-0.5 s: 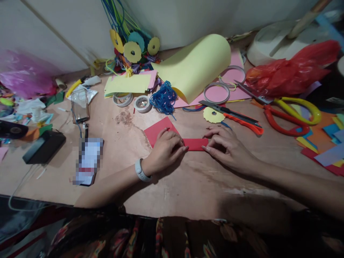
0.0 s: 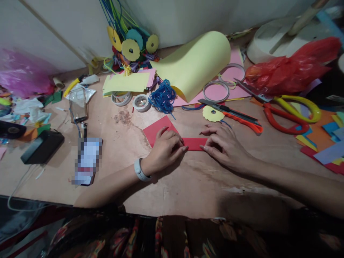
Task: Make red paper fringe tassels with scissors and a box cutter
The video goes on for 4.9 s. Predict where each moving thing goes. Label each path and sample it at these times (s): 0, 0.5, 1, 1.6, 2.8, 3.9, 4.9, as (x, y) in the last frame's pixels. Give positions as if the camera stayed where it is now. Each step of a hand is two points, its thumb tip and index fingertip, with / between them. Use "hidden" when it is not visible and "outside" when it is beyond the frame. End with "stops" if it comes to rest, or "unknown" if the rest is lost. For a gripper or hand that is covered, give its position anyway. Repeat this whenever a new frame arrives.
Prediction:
folded red paper: (194, 144) (193, 144) (194, 144) (193, 142) (194, 144) (202, 123) (200, 138)
left hand: (186, 148)/(182, 149) (184, 148)/(182, 147) (202, 185)/(197, 146) (201, 190)/(196, 149) (191, 157)/(190, 145) (204, 135)/(209, 126) (196, 126)/(196, 131)
right hand: (205, 146)/(208, 148) (204, 147)/(208, 148) (205, 146)/(208, 148) (196, 180)/(191, 145) (206, 153)/(200, 149) (217, 130)/(215, 121) (210, 131)/(210, 135)

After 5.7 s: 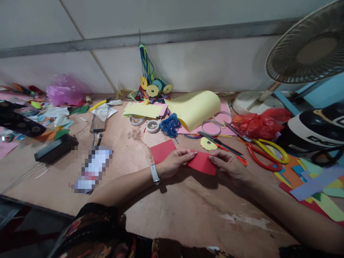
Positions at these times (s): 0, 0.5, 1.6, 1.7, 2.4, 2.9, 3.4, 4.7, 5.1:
folded red paper: (203, 163) (200, 169) (197, 170) (197, 168) (196, 155) (192, 151) (194, 157) (191, 157) (191, 157)
smartphone with lit screen: (94, 170) (94, 170) (134, 136) stops
left hand: (198, 153)/(195, 160) (158, 176)/(154, 160) (137, 150)/(125, 134) (143, 151)/(135, 136) (198, 153)/(200, 142) (196, 153)/(196, 141) (190, 149)/(190, 134) (190, 148)/(188, 137) (190, 148)/(187, 137)
right hand: (208, 158)/(208, 161) (203, 163)/(205, 166) (201, 165)/(202, 167) (202, 162)/(202, 164) (198, 155)/(194, 155) (193, 151)/(195, 149) (195, 151)/(192, 153) (192, 156)/(192, 163) (192, 155)/(192, 164)

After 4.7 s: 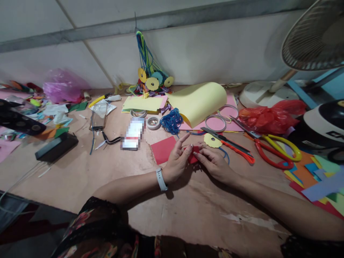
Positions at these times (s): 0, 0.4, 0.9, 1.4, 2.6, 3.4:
folded red paper: (194, 155) (194, 155) (199, 162) (199, 153) (200, 146) (201, 145)
left hand: (193, 146)/(190, 133) (193, 146)/(190, 133) (198, 150)/(196, 154) (196, 146)/(192, 153) (200, 152)/(197, 158) (197, 150)/(194, 135)
right hand: (195, 154)/(195, 161) (194, 153)/(195, 162) (199, 158)/(202, 166) (202, 147)/(203, 155) (202, 153)/(203, 158) (204, 145)/(201, 151)

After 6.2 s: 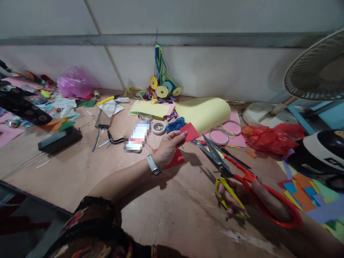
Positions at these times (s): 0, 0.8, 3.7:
folded red paper: (189, 133) (196, 140) (206, 163)
scissors with red and yellow handles: (231, 177) (234, 175) (232, 161)
left hand: (187, 134)/(182, 134) (193, 140)/(188, 143) (203, 161)/(197, 162)
right hand: (243, 178)/(221, 191) (250, 176)/(222, 187) (216, 164)/(220, 180)

